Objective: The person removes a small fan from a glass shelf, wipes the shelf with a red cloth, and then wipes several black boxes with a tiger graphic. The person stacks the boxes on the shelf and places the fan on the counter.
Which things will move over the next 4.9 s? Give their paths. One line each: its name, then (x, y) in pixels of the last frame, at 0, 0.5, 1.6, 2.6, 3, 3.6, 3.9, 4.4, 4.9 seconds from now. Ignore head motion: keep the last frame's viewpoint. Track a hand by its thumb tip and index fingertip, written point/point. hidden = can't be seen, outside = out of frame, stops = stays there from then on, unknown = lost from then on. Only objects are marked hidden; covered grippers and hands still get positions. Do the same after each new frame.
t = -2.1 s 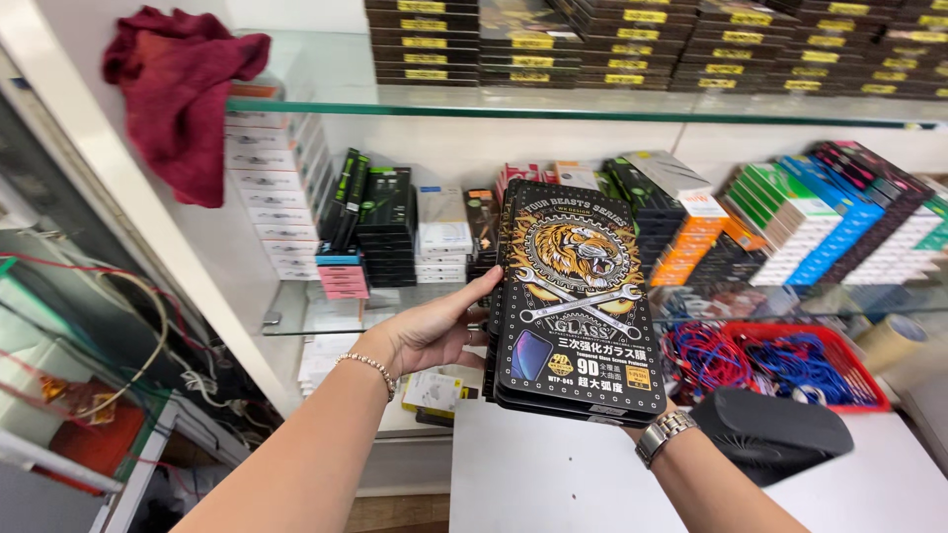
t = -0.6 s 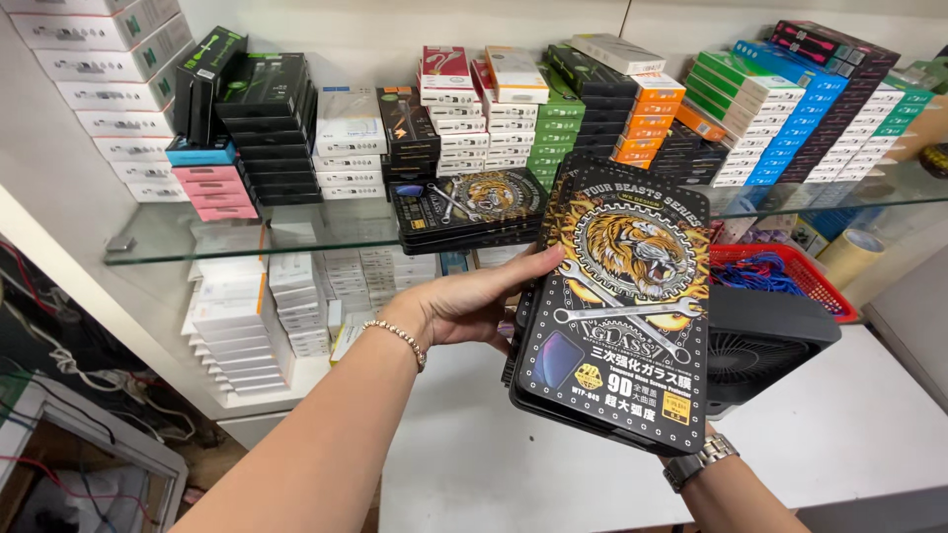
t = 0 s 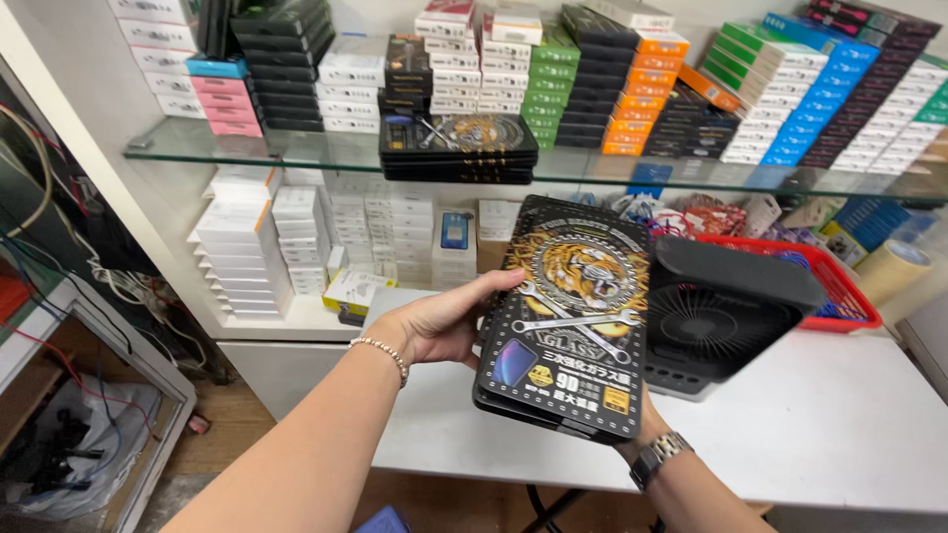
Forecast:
tall stack of black tiger boxes: (566, 318) (550, 359) (549, 371) (537, 359) stops
short stack of black tiger boxes: (456, 145) (456, 145) (456, 145) (457, 153) (469, 167) (408, 321) (411, 358) (415, 363) (401, 345)
left hand: (518, 272)/(533, 299) (511, 329)/(531, 346) (486, 316)/(467, 312) (392, 148)/(405, 163) (420, 185)/(426, 192) (368, 309)/(387, 328) (380, 356)/(391, 370) (391, 369)/(393, 392) (147, 83)/(119, 72)
right hand: (607, 344)/(580, 343) (595, 340)/(555, 353) (587, 310)/(567, 329) (503, 172)/(492, 217) (490, 169)/(472, 183) (461, 299)/(451, 310) (452, 315)/(429, 333) (428, 315)/(430, 337) (218, 106)/(232, 107)

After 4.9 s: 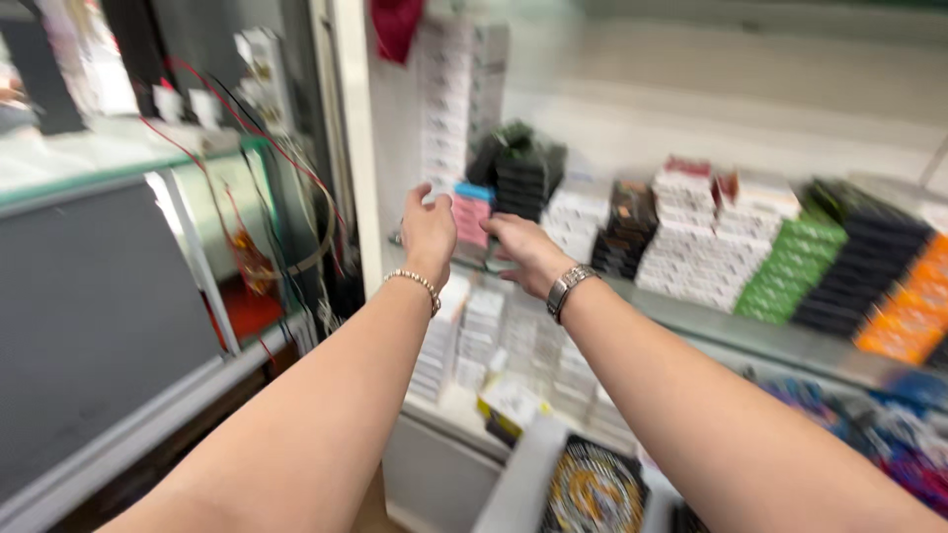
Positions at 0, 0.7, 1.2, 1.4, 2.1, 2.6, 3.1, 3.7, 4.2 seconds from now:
black tiger box: hidden hidden hidden hidden hidden (585, 437) (555, 433) (533, 386) (567, 474)
dark red cloth: (394, 27) outside (476, 159) (566, 284) (590, 502) (593, 507) (641, 457) (580, 422) (696, 399)
left hand: (446, 200)/(428, 189) (379, 32)/(361, 39) (462, 117)/(441, 107) (561, 217)/(589, 236) (535, 449)/(539, 473) (574, 450)/(598, 474) (537, 397)/(569, 412) (524, 346)/(566, 365) (570, 463)/(591, 457)
right hand: (486, 224)/(488, 223) (411, 30)/(408, 37) (511, 162)/(506, 165) (594, 252)/(570, 248) (535, 531)/(614, 471) (596, 475)/(599, 466) (632, 430)/(670, 432) (571, 405)/(600, 386) (674, 347)/(683, 342)

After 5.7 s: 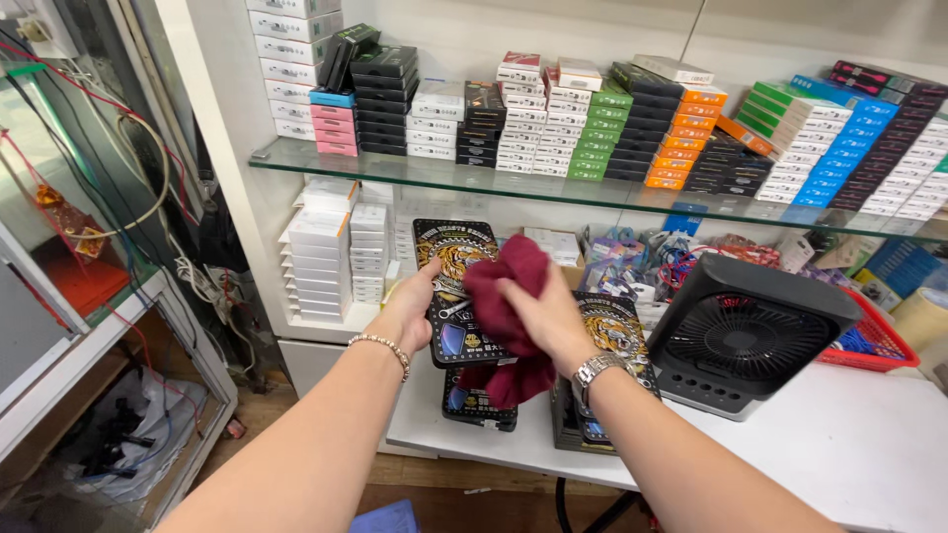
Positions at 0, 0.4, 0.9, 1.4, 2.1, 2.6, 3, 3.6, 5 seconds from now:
black tiger box: (461, 292) (506, 298) (630, 317) (664, 319) (777, 372) (745, 374) (721, 360) (521, 314) (489, 351)
dark red cloth: (511, 314) (553, 325) (680, 354) (689, 362) (803, 428) (783, 420) (799, 434) (812, 422) (812, 422)
small black fan: (745, 338) (745, 338) (748, 342) (732, 334) (930, 382) (917, 387) stops
left hand: (436, 254)/(459, 264) (531, 281)/(528, 289) (648, 298)/(633, 306) (680, 307)/(657, 316) (795, 362)/(775, 369) (742, 341)/(732, 356) (695, 331)/(702, 340) (504, 296)/(476, 284) (589, 307)/(604, 332)
right hand: (491, 288)/(520, 266) (555, 292)/(567, 281) (765, 379)/(794, 380) (791, 364)/(801, 324) outside (809, 389)/(786, 375) (792, 378)/(822, 365) (614, 296)/(608, 292) (645, 337)/(601, 369)

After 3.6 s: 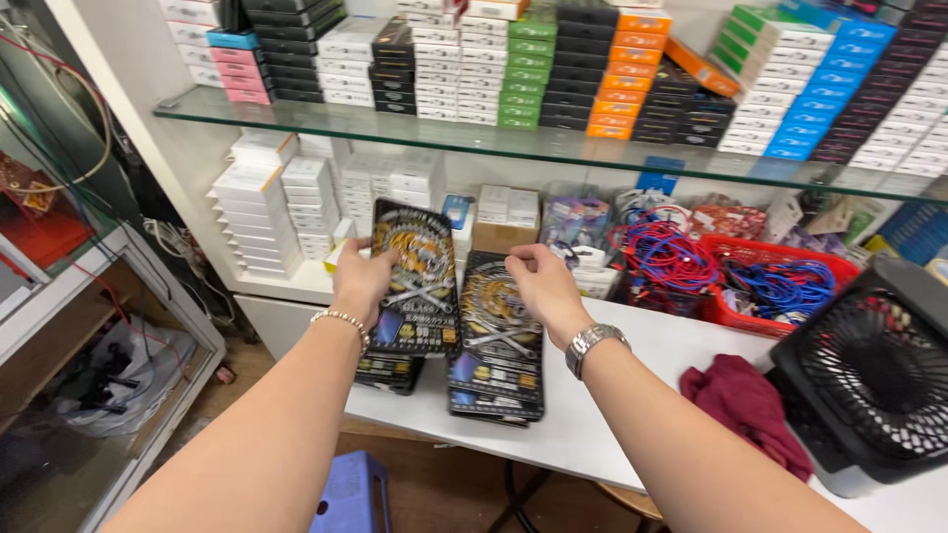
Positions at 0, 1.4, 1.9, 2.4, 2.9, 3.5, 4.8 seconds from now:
tall stack of black tiger boxes: (499, 338) (505, 329) (678, 350) (668, 361) stops
black tiger box: (413, 278) (403, 316) (403, 316) (403, 316) (403, 322) (554, 295) (667, 283)
dark red cloth: (745, 407) (745, 407) (745, 407) (745, 407) (745, 407) (745, 407) (680, 302)
left hand: (397, 258)/(372, 244) (495, 273)/(517, 300) (643, 292)/(662, 321) (585, 274)/(551, 279) (383, 303)/(367, 316) (536, 274)/(544, 278) (639, 238)/(668, 250)
right hand: (507, 261)/(511, 256) (551, 308)/(512, 341) (711, 326)/(662, 350) (644, 271)/(662, 271) (440, 340)/(435, 344) (614, 278)/(598, 291) (651, 296)/(669, 248)

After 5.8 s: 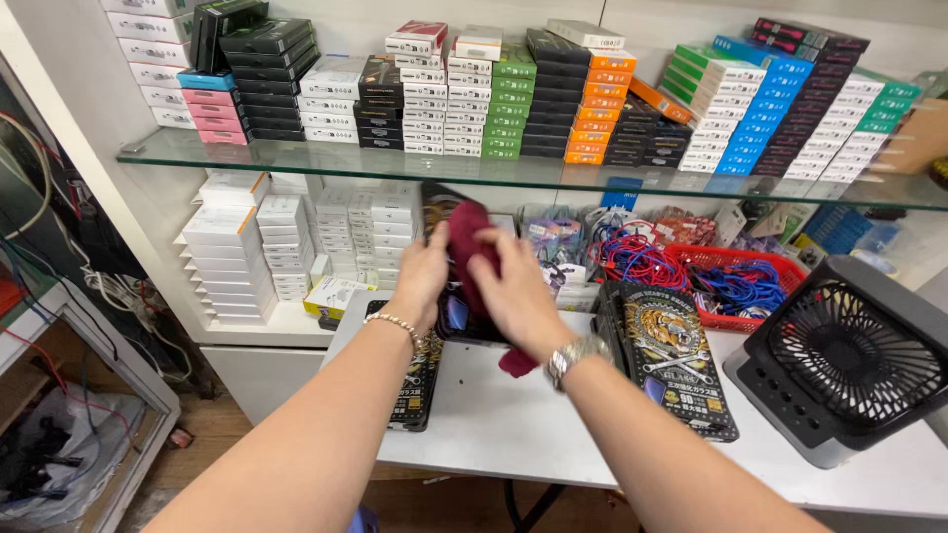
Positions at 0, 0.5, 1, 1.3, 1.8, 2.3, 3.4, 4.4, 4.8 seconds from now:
black tiger box: (456, 264) (469, 280) (507, 345) (512, 375) (516, 359) (524, 392) stops
black tiger box: (412, 375) (412, 375) (412, 375) (412, 375) (412, 375) (395, 343) (342, 359) (345, 375) (287, 347)
dark red cloth: (477, 274) (568, 328) (575, 333) (563, 386) (540, 401) (472, 382) (442, 299) (408, 306) (448, 335)
left hand: (440, 224)/(447, 237) (441, 251)/(457, 263) (496, 323)/(482, 311) (504, 354)/(484, 341) (496, 360)/(478, 346) (373, 357)/(352, 367) (369, 337)/(374, 319) (348, 313)/(360, 305) (247, 322)/(265, 312)
right hand: (476, 262)/(485, 237) (560, 280)/(568, 265) (563, 279)/(563, 276) (536, 337)/(544, 328) (515, 353)/(531, 341) (477, 322)/(469, 331) (430, 239)/(447, 229) (379, 245)/(392, 231) (425, 280)/(428, 268)

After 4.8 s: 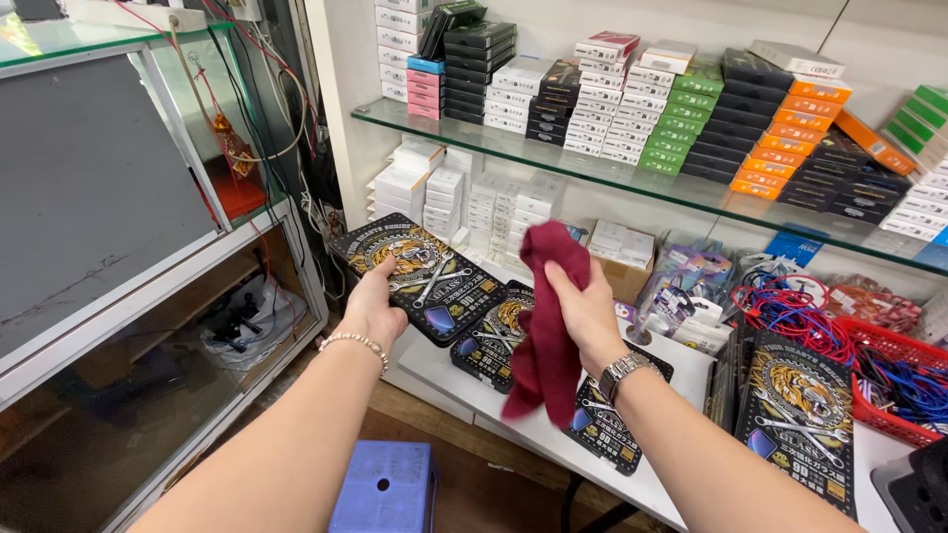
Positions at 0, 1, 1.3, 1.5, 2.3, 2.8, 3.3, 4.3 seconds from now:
black tiger box: (419, 277) (485, 265) (488, 259) (508, 259) (506, 268) (467, 275) (455, 275) (606, 391)
dark red cloth: (548, 323) (544, 328) (530, 374) (530, 374) (530, 374) (531, 361) (531, 276) (728, 316)
left hand: (392, 259)/(406, 257) (445, 286)/(465, 281) (459, 283)/(483, 266) (470, 279)/(494, 260) (472, 290)/(495, 282) (425, 277)/(435, 278) (432, 241)/(458, 249) (600, 375)/(590, 355)
right hand: (543, 264)/(549, 257) (568, 256)/(568, 256) (550, 239)/(551, 211) (526, 239)/(532, 203) (582, 235)/(550, 241) (503, 369)/(543, 327) (547, 264)/(543, 265) (739, 298)/(746, 294)

